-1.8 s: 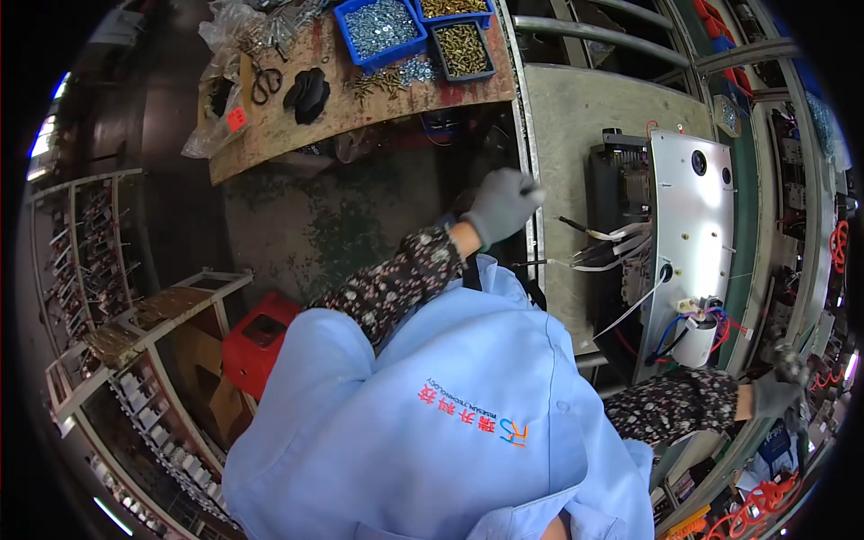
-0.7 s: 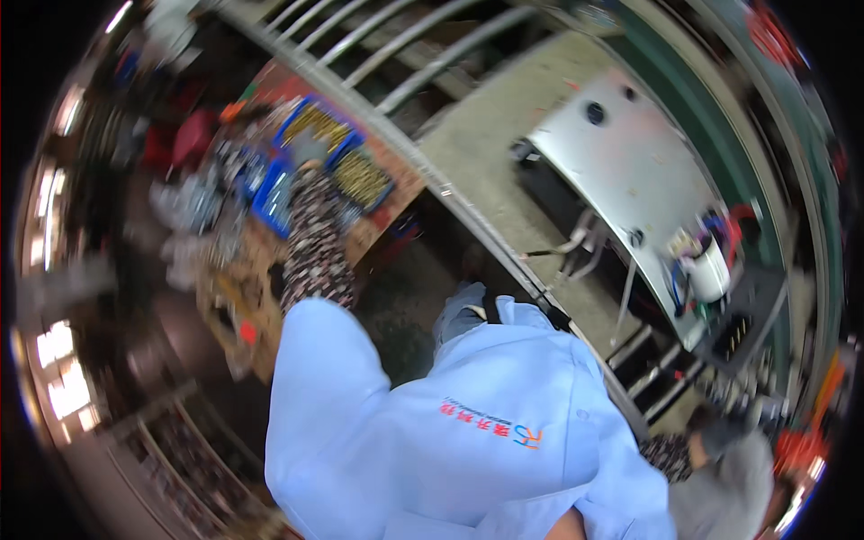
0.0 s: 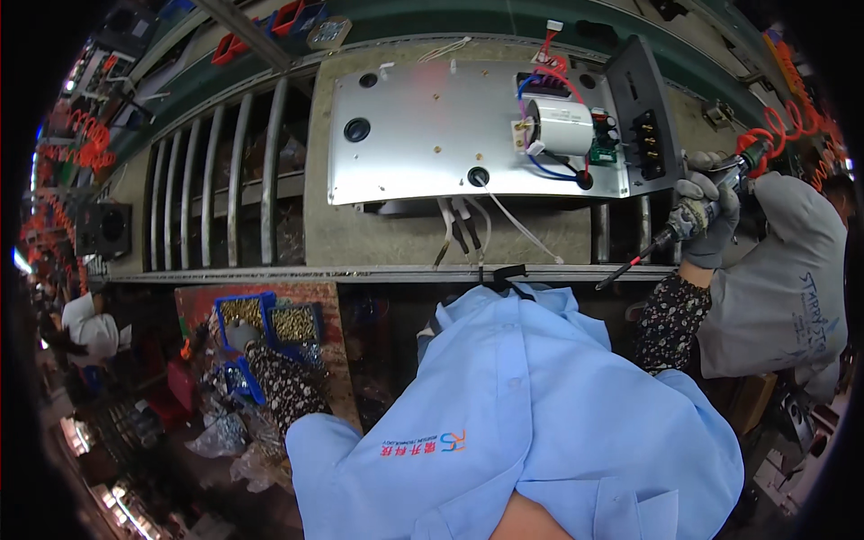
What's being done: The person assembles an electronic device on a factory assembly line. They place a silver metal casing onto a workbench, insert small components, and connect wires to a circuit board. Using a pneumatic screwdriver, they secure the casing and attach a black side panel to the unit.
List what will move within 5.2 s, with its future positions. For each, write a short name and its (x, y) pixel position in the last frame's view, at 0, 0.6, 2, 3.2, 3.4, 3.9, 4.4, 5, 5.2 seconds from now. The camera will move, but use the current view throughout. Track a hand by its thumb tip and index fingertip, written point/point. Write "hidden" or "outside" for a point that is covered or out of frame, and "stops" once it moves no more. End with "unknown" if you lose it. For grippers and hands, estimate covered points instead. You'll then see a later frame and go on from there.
pneumatic screwdriver: (699, 205) (692, 202) (696, 129) (659, 113) (657, 114) (712, 129) (734, 193) (730, 214) (708, 205)
left hand: (240, 322)/(237, 321) (386, 236)/(398, 216) (478, 63)/(474, 51) (482, 77)/(476, 69) (484, 74)/(480, 64) outside (519, 193)/(512, 199) (549, 237)/(549, 246) (553, 234)/(547, 242)
right hand: (729, 198)/(715, 157) (713, 193)/(706, 147) (713, 129)/(710, 120) (649, 92)/(648, 89) (647, 92)/(647, 89) (711, 116)/(706, 101) (758, 196)/(755, 156) (737, 227)/(744, 191) (716, 210)/(717, 179)

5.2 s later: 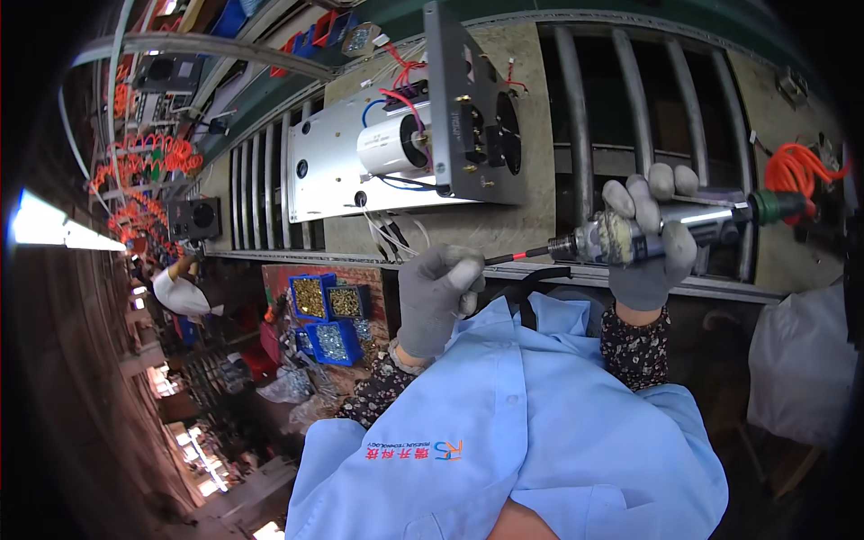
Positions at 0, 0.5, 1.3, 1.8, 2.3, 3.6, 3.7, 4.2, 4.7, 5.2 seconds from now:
pneumatic screwdriver: (661, 229) (658, 199) (659, 199) (647, 202) (687, 196) (673, 230) (671, 235) (665, 228) (658, 213) (654, 199)
left hand: (469, 259)/(481, 261) (448, 215)/(443, 206) (437, 235)/(442, 218) (465, 230)/(473, 242) (546, 227)/(552, 211) (507, 225)/(519, 243) (505, 226)/(517, 247) (506, 227)/(512, 252) (455, 208)/(474, 199) (480, 240)/(481, 218)
right hand: (673, 238)/(686, 189) (664, 185)/(663, 159) (663, 186)/(669, 163) (645, 184)/(650, 162) (681, 181)/(686, 164) (649, 238)/(667, 207) (644, 252)/(665, 226) (652, 243)/(664, 214) (664, 204)/(673, 176) (658, 189)/(662, 161)

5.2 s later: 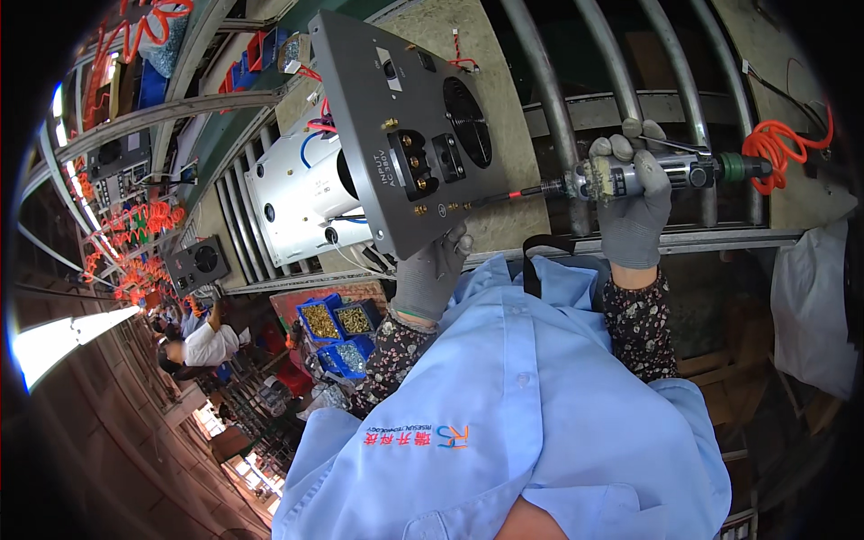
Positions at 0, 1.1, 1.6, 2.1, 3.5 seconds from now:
pneumatic screwdriver: (645, 175) outside outside hidden hidden
left hand: (462, 245)/(458, 221) (464, 238)/(463, 232) (456, 213)/(490, 216) (510, 163)/(527, 170) (589, 313)/(586, 313)
right hand: (648, 163)/(648, 125) outside outside outside (615, 377)/(613, 374)

